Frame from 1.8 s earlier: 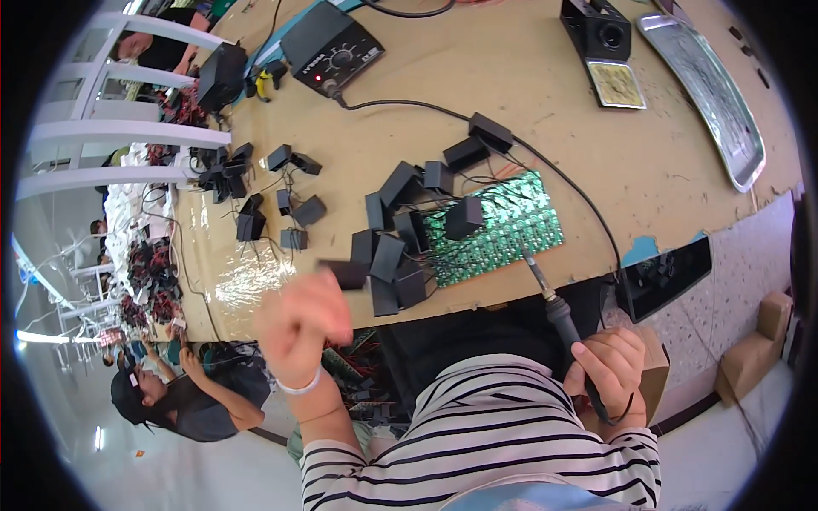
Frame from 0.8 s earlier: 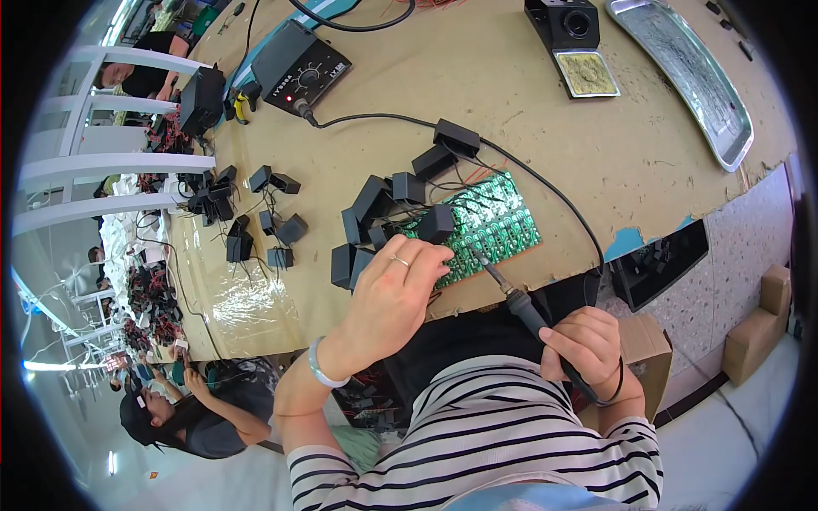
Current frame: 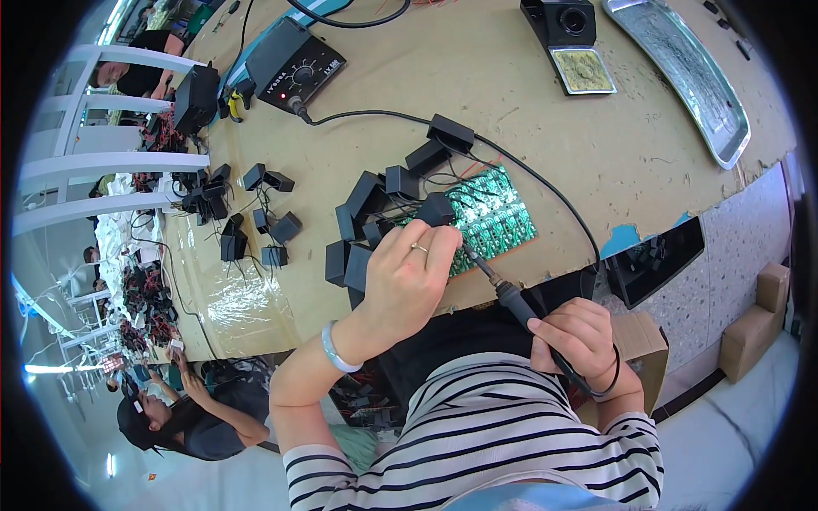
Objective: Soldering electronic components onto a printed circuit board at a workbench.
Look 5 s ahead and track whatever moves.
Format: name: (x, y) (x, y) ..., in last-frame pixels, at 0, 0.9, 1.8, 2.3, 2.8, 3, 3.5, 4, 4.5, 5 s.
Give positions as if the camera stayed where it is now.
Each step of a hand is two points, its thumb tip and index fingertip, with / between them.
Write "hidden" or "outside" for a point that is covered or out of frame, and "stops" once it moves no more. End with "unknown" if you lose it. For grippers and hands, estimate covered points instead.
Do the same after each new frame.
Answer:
soldering iron: (511, 298) (547, 302) (552, 311) (537, 321) (529, 321) (521, 318) (518, 320) (516, 328) (534, 321) (553, 314)
small black box with wires: hidden hidden (417, 298) (436, 299) (439, 301) (440, 300) hidden hidden hidden (440, 296)
left hand: (439, 248)/(448, 244) (438, 248)/(442, 246) (388, 285)/(419, 261) (433, 272)/(447, 258) (434, 266)/(444, 255) (436, 265)/(445, 256) (436, 273)/(444, 252) (443, 273)/(442, 256) (441, 272)/(440, 261) (430, 262)/(427, 244)
right hand: (539, 326)/(533, 318) (569, 337)/(568, 330) (574, 347)/(574, 339) (562, 351)/(560, 345) (557, 349)/(553, 345) (550, 344)/(545, 340) (546, 348)/(540, 344) (526, 366)/(534, 354) unknown

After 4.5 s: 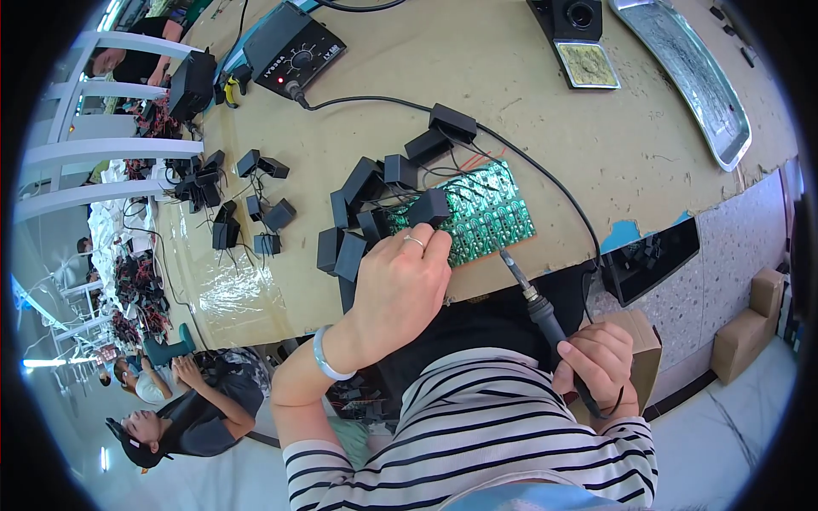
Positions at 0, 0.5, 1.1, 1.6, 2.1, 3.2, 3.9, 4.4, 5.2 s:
soldering iron: (532, 315) (551, 308) (545, 301) (543, 298) (533, 294) (517, 291) (543, 290) (547, 294) (531, 309)
left hand: (438, 263)/(437, 252) (427, 252)/(425, 234) (264, 248)/(268, 232) (360, 242)/(376, 221) (434, 258)/(447, 234) (438, 252)/(453, 231) (439, 248)/(451, 233) (424, 265)/(434, 243) (450, 259)/(452, 248)

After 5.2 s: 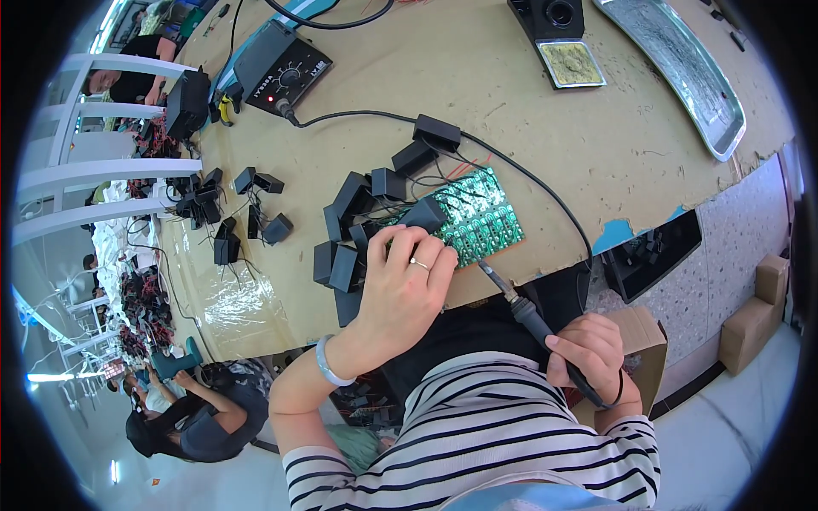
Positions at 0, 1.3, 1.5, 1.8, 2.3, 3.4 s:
soldering iron: (525, 313) (548, 306) (543, 306) (562, 297) (547, 301) (527, 286)
left hand: (444, 267)/(445, 256) (443, 267)/(448, 255) (442, 272)/(446, 256) (261, 220)/(257, 207) (244, 231)/(245, 223) (436, 249)/(451, 231)
right hand: (552, 342)/(550, 336) (569, 341)/(570, 333) (566, 346)/(565, 339) (585, 338)/(588, 328) (575, 343)/(574, 332) (555, 315)/(550, 310)

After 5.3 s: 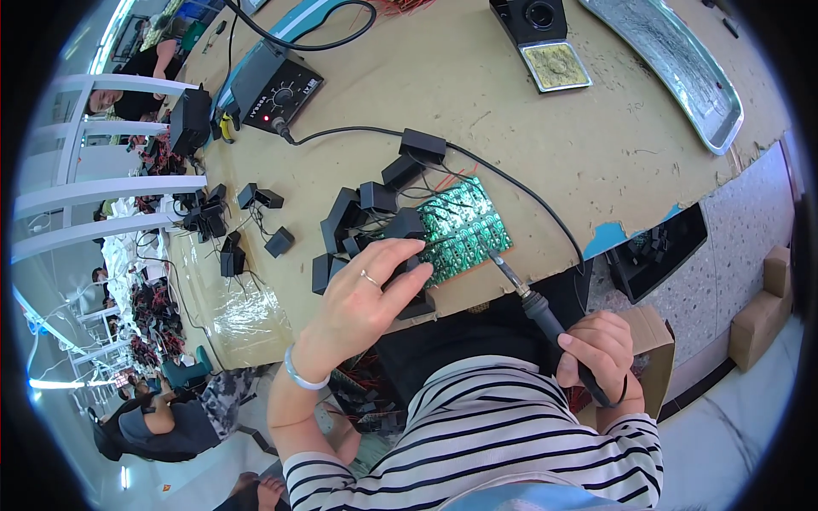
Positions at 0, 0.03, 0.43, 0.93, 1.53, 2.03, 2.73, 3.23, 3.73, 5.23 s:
soldering iron: (537, 307) (536, 307) (529, 315) (521, 315) (539, 320) (546, 314) (543, 306) (542, 302) (540, 299) (551, 294)
small black box with wires: (279, 241) (279, 241) (279, 241) (279, 241) (279, 241) (279, 241) (279, 241) (290, 266) hidden hidden
left hand: (401, 288)/(427, 265) (402, 288)/(429, 266) (433, 277)/(453, 258) (437, 279)/(456, 258) (440, 277)/(454, 259) (441, 277)/(447, 263) (279, 227)/(262, 219) (263, 242)/(269, 234) (445, 248)/(453, 238) (451, 237)/(448, 234)
right hand: (563, 344)/(561, 334) (563, 345)/(561, 335) (556, 346)/(554, 339) (548, 343)/(543, 339) (559, 359)/(559, 354) (567, 352)/(566, 345) (571, 342)/(567, 333) (568, 340)/(565, 330) (570, 329)/(567, 326) (569, 336)/(570, 327)

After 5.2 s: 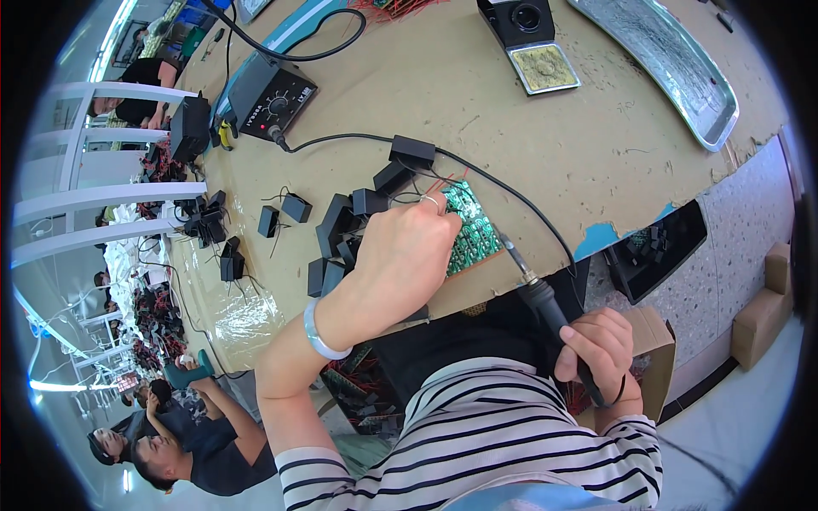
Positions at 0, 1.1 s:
left hand: (442, 242)/(439, 238) (415, 278)/(431, 239)

